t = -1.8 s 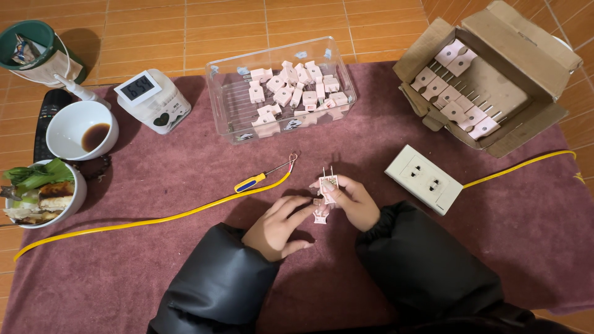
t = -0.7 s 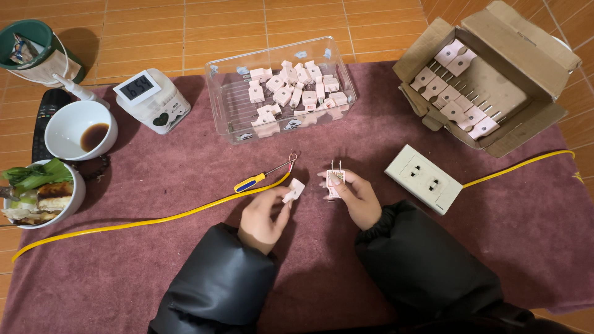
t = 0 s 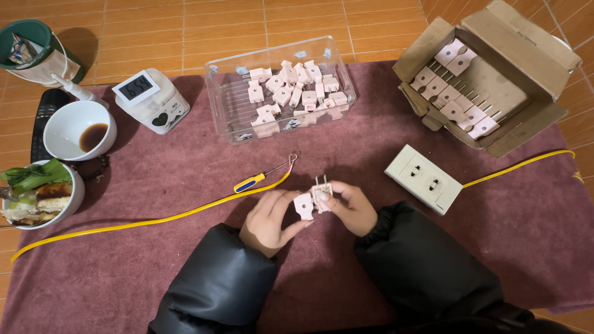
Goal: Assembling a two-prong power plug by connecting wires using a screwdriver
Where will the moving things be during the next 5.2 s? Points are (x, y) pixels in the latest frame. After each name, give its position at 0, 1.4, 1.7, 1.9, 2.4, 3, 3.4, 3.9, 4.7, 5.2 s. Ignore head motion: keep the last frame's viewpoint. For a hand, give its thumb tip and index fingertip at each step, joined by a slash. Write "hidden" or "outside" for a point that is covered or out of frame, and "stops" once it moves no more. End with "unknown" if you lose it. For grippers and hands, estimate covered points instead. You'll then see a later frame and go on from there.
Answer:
pink two-prong plug body: (322, 196) (311, 208) (312, 213) (315, 235) (307, 231) (353, 168) (348, 165) (351, 164) (344, 171) (329, 183)
pink plug cover half: (303, 206) (311, 210) (312, 214) (316, 236) (307, 232) hidden hidden hidden hidden hidden
yellow and blue screwdriver: (259, 178) (259, 178) (259, 178) (259, 178) (259, 178) (259, 178) (260, 176) (279, 191) (288, 203) (284, 201)
left hand: (310, 220)/(300, 193) (315, 225)/(307, 197) (301, 216)/(292, 180) (308, 240)/(310, 211) (308, 225)/(300, 215) (275, 207)/(281, 191) (253, 188)/(253, 175) (280, 201)/(277, 186) (287, 207)/(287, 201) (283, 206)/(281, 200)
right hand: (319, 192)/(314, 196) (310, 216)/(303, 201) (312, 217)/(304, 220) (316, 236)/(314, 244) (311, 234)/(300, 224) (356, 174)/(352, 167) (348, 169)/(347, 166) (350, 170)/(351, 164) (341, 179)/(344, 171) (330, 192)/(328, 185)

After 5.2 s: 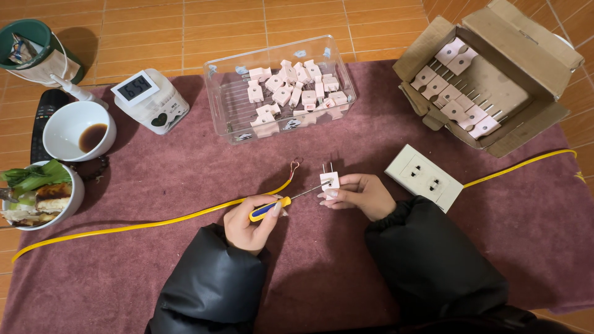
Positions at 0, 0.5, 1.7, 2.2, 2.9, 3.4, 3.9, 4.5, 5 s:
pink two-prong plug body: (329, 184) (329, 184) (330, 185) (365, 158) (355, 162) (353, 165) (341, 176) (337, 182) (348, 168)
yellow and blue screwdriver: (283, 202) (284, 203) (286, 204) (307, 209) (297, 203) (305, 206) (283, 197) (286, 200) (278, 203)
left hand: (283, 207)/(281, 201) (284, 209)/(282, 203) (283, 208)/(283, 204) (302, 215)/(304, 205) (291, 209)/(294, 202) (303, 213)/(306, 203) (278, 201)/(281, 195) (280, 203)/(285, 199) (275, 198)/(277, 202)
right hand: (330, 193)/(328, 186) (330, 193)/(328, 187) (332, 191)/(331, 186) (368, 161)/(362, 159) (354, 169)/(352, 164) (352, 171)/(350, 166) (345, 182)/(339, 169) (340, 188)/(333, 180) (349, 174)/(347, 170)

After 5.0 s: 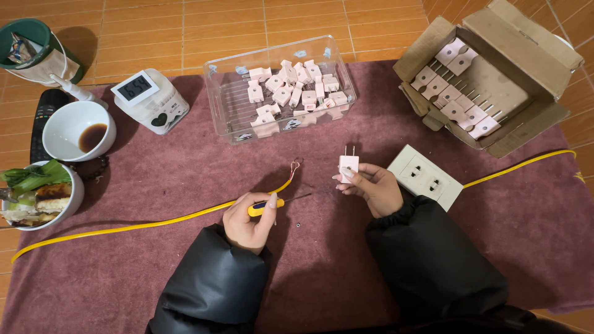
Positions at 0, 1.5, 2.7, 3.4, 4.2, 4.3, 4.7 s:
pink two-prong plug body: (348, 168) (318, 209) (339, 179) (335, 183) (340, 176) (343, 174) (340, 182)
yellow and blue screwdriver: (278, 203) (274, 212) (270, 208) (271, 209) (277, 189) stops
left hand: (276, 198)/(277, 202) (264, 203)/(272, 212) (263, 203)/(269, 207) (264, 203)/(270, 208) (274, 199)/(275, 187) (273, 197)/(277, 183) (282, 198)/(283, 185)
right hand: (349, 174)/(347, 170) (322, 219)/(313, 210) (333, 186)/(338, 184) (331, 192)/(335, 187) (340, 181)/(335, 176) (344, 178)/(336, 172) (343, 186)/(334, 177)

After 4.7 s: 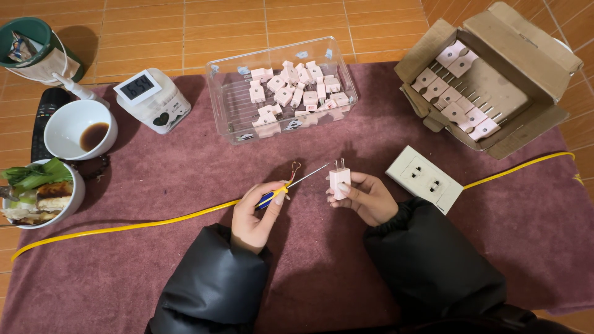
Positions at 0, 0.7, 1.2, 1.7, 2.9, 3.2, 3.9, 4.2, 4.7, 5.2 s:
yellow and blue screwdriver: (282, 190) (282, 196) (291, 208) (291, 210) (287, 200) (298, 217) (293, 205) (293, 202) stops
left hand: (283, 197)/(284, 185) (288, 202)/(287, 192) (294, 212)/(297, 202) (294, 213)/(298, 202) (293, 208)/(295, 195) (297, 223)/(303, 210) (292, 209)/(296, 189) (296, 206)/(299, 191) (290, 205)/(290, 186) (295, 210)/(304, 202)
right hand: (343, 186)/(335, 177) (349, 180)/(335, 177) (361, 174)/(337, 177) (354, 177)/(340, 185) (347, 177)/(345, 174) (340, 187)/(344, 175) (331, 188)/(343, 178) stops

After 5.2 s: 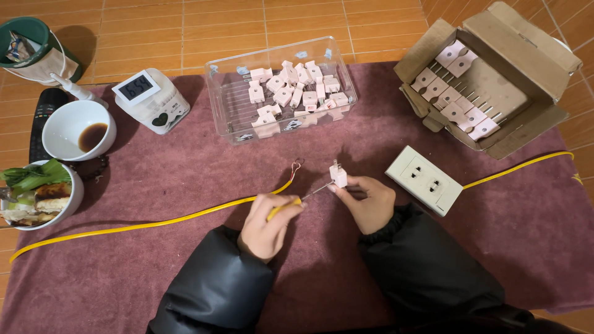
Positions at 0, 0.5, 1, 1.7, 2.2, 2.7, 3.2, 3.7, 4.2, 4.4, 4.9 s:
pink two-prong plug body: (339, 175) (338, 178) (337, 179) (425, 140) (482, 84) (479, 79) (475, 73) stops
yellow and blue screwdriver: (296, 202) (291, 202) (292, 202) (294, 201) (299, 203) (302, 205) (301, 208) (301, 214) (299, 213) (292, 200) (284, 200)
pink two-prong plug: (265, 118) (265, 118) (265, 118) (265, 118) (265, 118) (265, 118) (265, 118) (261, 117) (270, 85) (335, 149) (338, 175)
left hand: (294, 210)/(302, 203) (290, 210)/(294, 194) (290, 210)/(293, 187) (294, 211)/(297, 203) (300, 214)/(299, 205) (299, 218)/(304, 208) (299, 220)/(303, 211) (292, 225)/(303, 220) (291, 225)/(301, 219) (286, 208)/(293, 195) (289, 207)/(290, 193)
right hand: (331, 188)/(343, 177) (332, 189)/(342, 178) (332, 191)/(342, 181) (423, 152)/(440, 140) (485, 73)/(486, 76) (479, 81)/(471, 75) (473, 85)/(474, 87) (266, 119)/(258, 105) (268, 99)/(275, 80) (326, 153)/(326, 140) (341, 185)/(339, 170)

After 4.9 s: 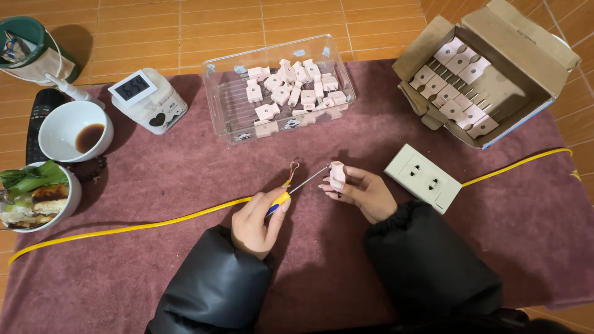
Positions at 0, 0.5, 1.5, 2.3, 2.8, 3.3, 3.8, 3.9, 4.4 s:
left hand: (288, 205)/(289, 191) (290, 208)/(293, 196) (289, 214)/(296, 205) (287, 201)/(286, 191) (288, 201)/(287, 185) (274, 193)/(283, 198) (287, 199)/(286, 186) (284, 198)/(285, 186) (281, 197)/(286, 193)
right hand: (339, 183)/(337, 168) (351, 170)/(341, 163) (340, 188)/(339, 178) (339, 186)/(341, 173) (336, 185)/(339, 172) stops

